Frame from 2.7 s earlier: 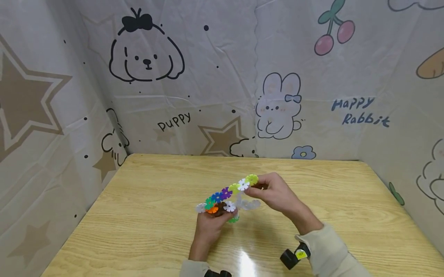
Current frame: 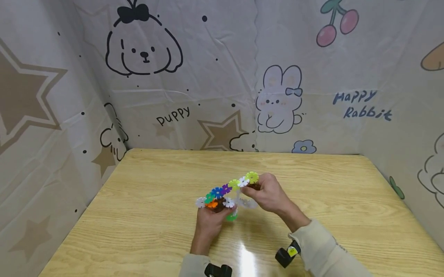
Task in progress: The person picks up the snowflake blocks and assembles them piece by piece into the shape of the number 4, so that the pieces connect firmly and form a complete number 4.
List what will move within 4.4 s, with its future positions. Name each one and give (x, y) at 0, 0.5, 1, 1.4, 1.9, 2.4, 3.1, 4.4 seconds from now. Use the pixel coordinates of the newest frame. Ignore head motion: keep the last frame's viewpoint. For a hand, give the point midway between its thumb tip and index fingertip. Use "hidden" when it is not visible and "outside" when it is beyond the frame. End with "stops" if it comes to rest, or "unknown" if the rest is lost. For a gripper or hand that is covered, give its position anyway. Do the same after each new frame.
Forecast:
multicolored snowflake block number 4: (230, 195) (229, 193) (227, 193) (227, 192) (231, 193) (236, 193) (244, 195) (250, 201)
right hand: (243, 192) (242, 189) (242, 189) (240, 196) (240, 199) (245, 198) (255, 201) (263, 208)

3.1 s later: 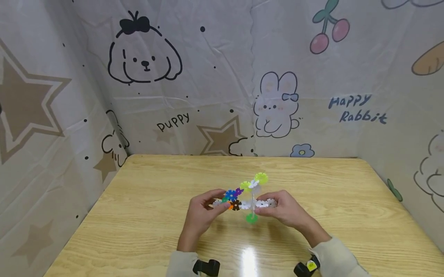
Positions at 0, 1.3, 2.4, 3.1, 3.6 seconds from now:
multicolored snowflake block number 4: (243, 199) (248, 204) (248, 213) stops
left hand: (227, 195) (233, 201) (233, 207) (231, 208) (230, 210)
right hand: (254, 204) (262, 211) (266, 220) stops

